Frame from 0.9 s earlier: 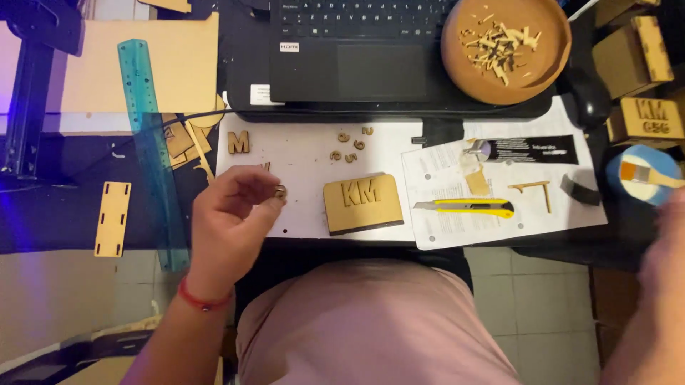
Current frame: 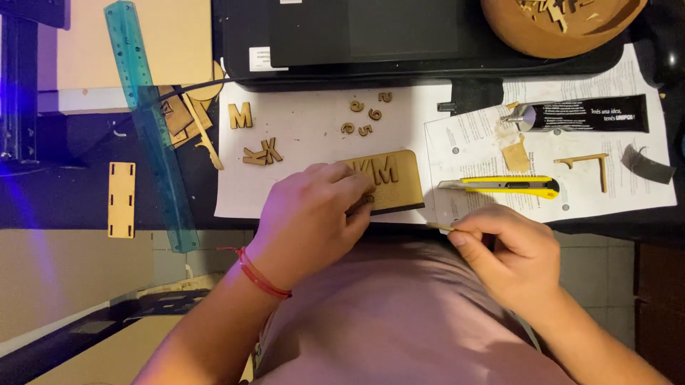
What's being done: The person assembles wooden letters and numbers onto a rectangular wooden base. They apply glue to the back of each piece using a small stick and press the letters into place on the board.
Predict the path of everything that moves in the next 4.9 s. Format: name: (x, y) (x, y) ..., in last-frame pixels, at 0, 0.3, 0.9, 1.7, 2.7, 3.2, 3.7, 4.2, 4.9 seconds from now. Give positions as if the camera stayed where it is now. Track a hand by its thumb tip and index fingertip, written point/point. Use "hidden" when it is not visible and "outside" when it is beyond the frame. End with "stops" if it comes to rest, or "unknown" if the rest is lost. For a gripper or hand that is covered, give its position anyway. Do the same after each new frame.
thin wooden glue stick: (441, 228) (409, 236) (393, 223) hidden hidden hidden (376, 229) stops
left hand: (366, 203)/(363, 196) (366, 202)/(364, 195) (334, 190)/(348, 176) (341, 193)/(352, 183) (343, 197)/(351, 180) (349, 207)/(359, 178) (349, 201)/(358, 174) (350, 201)/(360, 177) (347, 202)/(353, 185)
right hand: (456, 233)/(460, 233) (422, 235)/(420, 232) (406, 222)/(401, 216) (394, 224)/(397, 224) (402, 225)/(405, 226) (390, 228)/(401, 236) (388, 222)/(401, 232) (387, 226)/(403, 233) (388, 225)/(397, 234)

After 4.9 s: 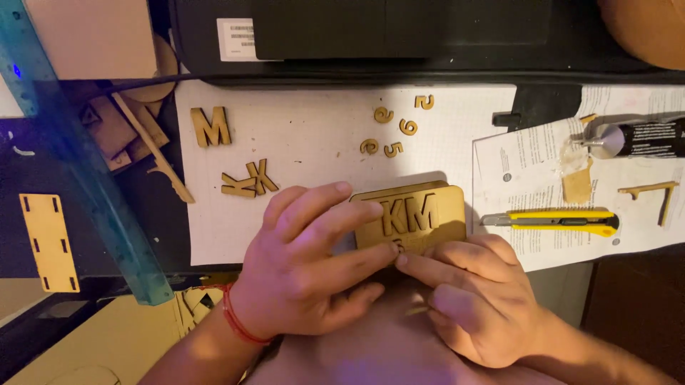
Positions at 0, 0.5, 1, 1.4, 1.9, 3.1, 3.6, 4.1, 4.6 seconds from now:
thin wooden glue stick: (417, 310) (418, 311) (419, 311) (418, 305) (417, 301) (641, 190) (595, 161) (588, 159) (666, 154)
small wooden number piece: (369, 148) (369, 148) (369, 148) (369, 148) (369, 148) (369, 148) (361, 146) (351, 145) (347, 170)
left hand: (383, 280)/(389, 253) (383, 277)/(393, 250) (381, 281)/(391, 250) (382, 274)/(392, 249) (380, 271)/(393, 249) (380, 159)/(408, 132) (376, 168)/(377, 164) (355, 163)/(354, 156) (342, 192)/(363, 177)
right hand: (437, 309)/(438, 303) (435, 306)/(435, 301) (439, 301)/(442, 300) (439, 301)/(438, 300) (437, 301)/(440, 297) (660, 208)/(663, 211) (609, 183)/(602, 176) (605, 181)/(596, 172) (684, 182)/(668, 179)

